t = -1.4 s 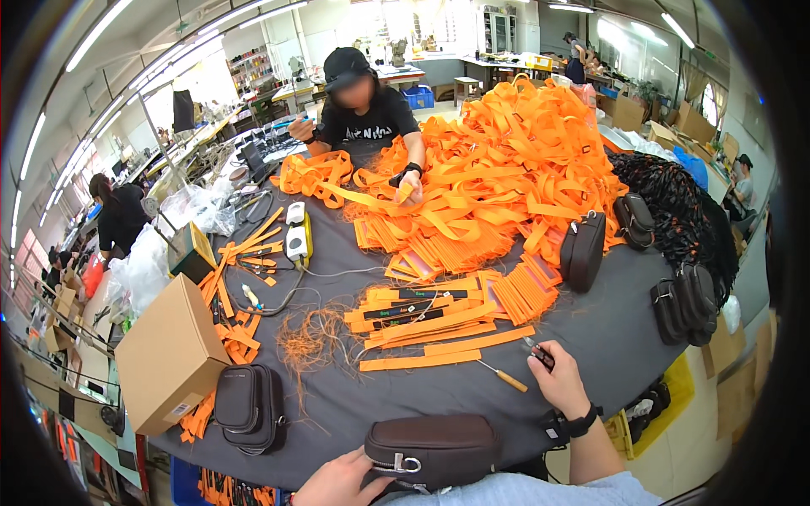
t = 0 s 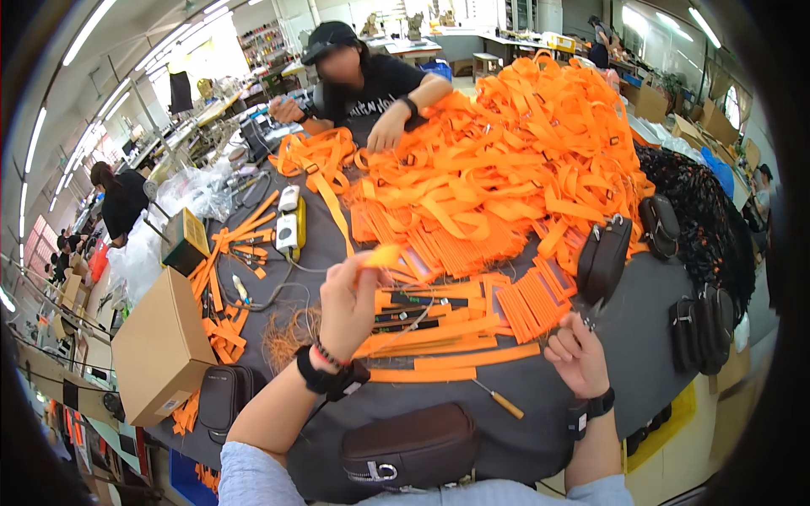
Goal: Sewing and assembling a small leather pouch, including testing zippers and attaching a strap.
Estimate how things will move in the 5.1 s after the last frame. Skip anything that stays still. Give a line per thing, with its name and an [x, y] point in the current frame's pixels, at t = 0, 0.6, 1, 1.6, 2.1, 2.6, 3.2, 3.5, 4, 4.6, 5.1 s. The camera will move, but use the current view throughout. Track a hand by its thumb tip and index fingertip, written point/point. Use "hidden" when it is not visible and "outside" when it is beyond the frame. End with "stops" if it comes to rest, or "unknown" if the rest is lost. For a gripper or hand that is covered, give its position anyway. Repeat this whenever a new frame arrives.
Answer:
dark brown leather zip pouch: [410, 445] [412, 452] [416, 450] [417, 462] stops
long orange webbing strap: [339, 218] [388, 324] [396, 332] [399, 343] [395, 351] [395, 360] [392, 355] [393, 355] [390, 355] stops
black thread snips: [590, 321] [475, 370] [487, 377] [486, 389] [482, 397] [481, 398] [467, 395] [467, 396] [467, 395] [468, 397] [474, 398]
left hand: [371, 269]/[380, 260] [416, 380]/[442, 357] [416, 378]/[445, 355] [434, 409]/[437, 393] [435, 415]/[430, 410] [440, 416]/[439, 415] [432, 396]/[432, 395] [434, 397]/[432, 396] stops
right hand: [580, 319]/[564, 327] [461, 390]/[435, 377] [463, 403]/[457, 386] [462, 416]/[458, 404] [459, 423]/[458, 417] [460, 424]/[455, 415] [465, 404]/[462, 376] [464, 406]/[460, 377] [464, 406]/[459, 382] [467, 405]/[460, 383] [458, 409]/[456, 380]

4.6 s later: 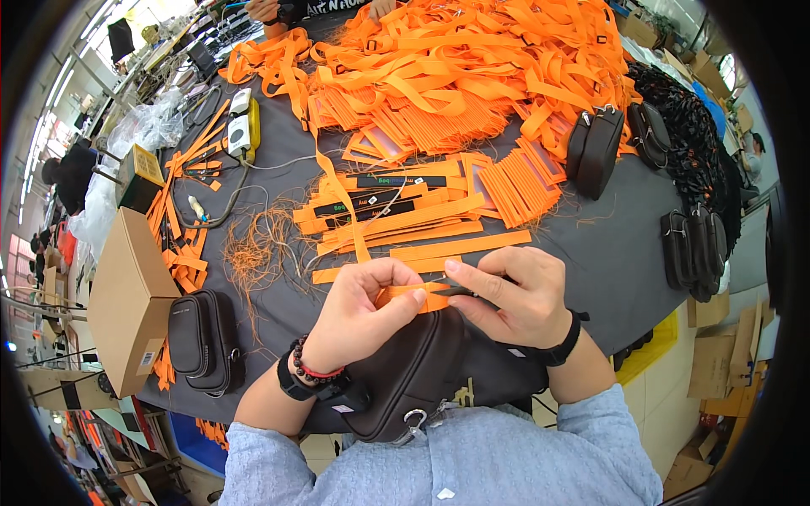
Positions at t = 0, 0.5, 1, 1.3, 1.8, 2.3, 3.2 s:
black thread snips: [461, 290] [468, 291] [458, 291] [466, 289] [457, 297] [474, 284] [473, 272]
left hand: [420, 294]/[420, 294] [420, 296]/[423, 294] [422, 298]/[424, 297] [423, 299]/[425, 294] [424, 299]/[421, 286] [436, 303]/[439, 297] [420, 294]/[424, 287]
right hand: [459, 300]/[450, 270] [449, 306]/[444, 267] [449, 303]/[444, 275] [450, 301]/[449, 272] [445, 302]/[448, 281] [450, 296]/[453, 292] [459, 290]/[473, 260]

